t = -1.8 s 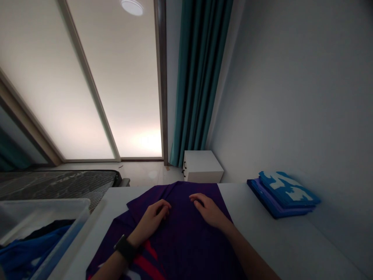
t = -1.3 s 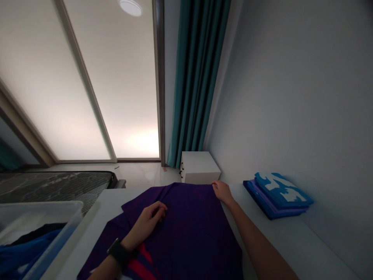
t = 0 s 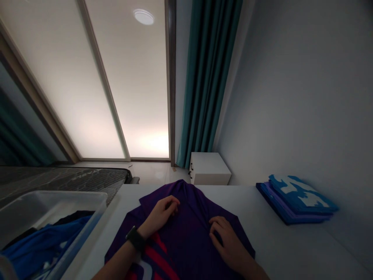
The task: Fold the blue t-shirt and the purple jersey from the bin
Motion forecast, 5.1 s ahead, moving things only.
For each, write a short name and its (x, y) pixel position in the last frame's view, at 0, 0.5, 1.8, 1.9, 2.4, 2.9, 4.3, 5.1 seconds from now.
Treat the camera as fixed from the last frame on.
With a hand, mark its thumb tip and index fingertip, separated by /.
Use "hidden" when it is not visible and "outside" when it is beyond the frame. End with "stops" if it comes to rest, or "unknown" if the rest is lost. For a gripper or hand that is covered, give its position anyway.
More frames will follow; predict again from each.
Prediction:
right hand: (213, 234)/(211, 237) (212, 234)/(210, 238) (193, 210)/(188, 207) (189, 207)/(184, 206) (192, 198)/(191, 200) (188, 206)/(183, 208) (190, 204)/(186, 205) (220, 204)/(219, 209)

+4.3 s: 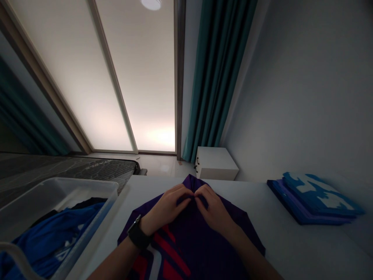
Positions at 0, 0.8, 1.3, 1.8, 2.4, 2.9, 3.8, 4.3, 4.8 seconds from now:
purple jersey with red stripes: (190, 236) (189, 234) (190, 235) (192, 229) (192, 218) (193, 235) (189, 240) (190, 245) (190, 247)
left hand: (189, 199)/(194, 197) (190, 206)/(191, 205) (184, 200)/(188, 197) (155, 168)/(158, 167) (148, 153)/(150, 153) (142, 175)/(142, 175) (138, 203)/(140, 203) (135, 212)/(138, 209) (131, 212)/(132, 212)
right hand: (199, 197)/(195, 198) (228, 199)/(227, 204) (230, 203)/(224, 199) (237, 176)/(234, 175) (238, 162)/(236, 160) (244, 189)/(241, 187) (246, 215)/(242, 210) (247, 220)/(243, 216) (249, 217)/(248, 219)

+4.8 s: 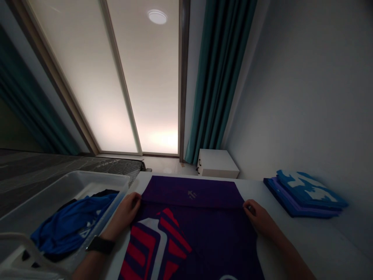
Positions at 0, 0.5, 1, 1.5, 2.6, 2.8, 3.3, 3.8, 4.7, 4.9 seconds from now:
left hand: (142, 200)/(142, 201) (143, 200)/(143, 203) (141, 193)/(140, 193) (140, 197)/(140, 198) (141, 193)/(144, 195) (136, 191)/(142, 194) (135, 191)/(141, 189) (145, 176)/(149, 173) (151, 177)/(153, 177) (153, 176)/(154, 176)
right hand: (244, 208)/(243, 210) (247, 212)/(246, 213) (246, 202)/(243, 199) (246, 210)/(242, 206) (182, 215)/(176, 215) (154, 218)/(144, 211) (157, 198)/(150, 192) (155, 196)/(149, 189) (168, 192)/(162, 189) (169, 197)/(164, 192)

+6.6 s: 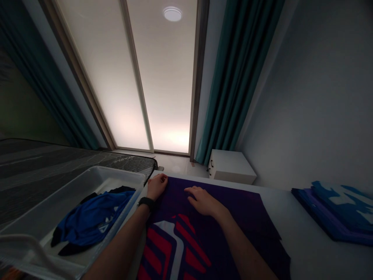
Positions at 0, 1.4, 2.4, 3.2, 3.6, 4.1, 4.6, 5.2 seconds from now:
left hand: (166, 178)/(167, 179) (207, 197)/(205, 184) (247, 217)/(247, 209) (245, 215)/(245, 211) (245, 216)/(245, 211) (242, 210)/(237, 195) (207, 195)/(205, 183) (183, 187)/(179, 177)
right hand: (189, 198)/(183, 190) (224, 206)/(216, 196) (259, 192)/(258, 196) (258, 191)/(258, 196) (257, 192)/(258, 196) (256, 194)/(251, 186) (230, 201)/(230, 189) (230, 202)/(231, 190)

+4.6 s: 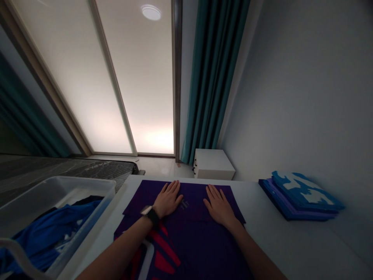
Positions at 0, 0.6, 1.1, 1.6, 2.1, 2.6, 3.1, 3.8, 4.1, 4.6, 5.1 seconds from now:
left hand: (182, 196)/(181, 184) (158, 190)/(156, 180) unknown
right hand: (204, 199)/(206, 187) (204, 200)/(206, 188) (204, 200)/(206, 188) (204, 196)/(205, 185) (204, 196)/(206, 185) (205, 196)/(206, 185) (208, 194)/(211, 184) (218, 193)/(222, 184) (218, 194)/(222, 184) (219, 195)/(222, 185) (228, 186)/(228, 181)

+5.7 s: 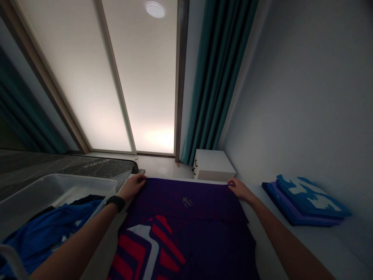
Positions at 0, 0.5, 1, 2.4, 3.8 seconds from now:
purple jersey with red stripes: (186, 232) (186, 230) (185, 227) (185, 274) (185, 270)
left hand: (146, 180)/(147, 180) (146, 179)/(148, 178) (147, 173)/(148, 171) (108, 250)/(113, 247) (109, 252)/(115, 249)
right hand: (230, 186)/(226, 185) (231, 184)/(228, 184) (230, 178)/(228, 177) (262, 251)/(258, 250) (257, 258)/(250, 252)

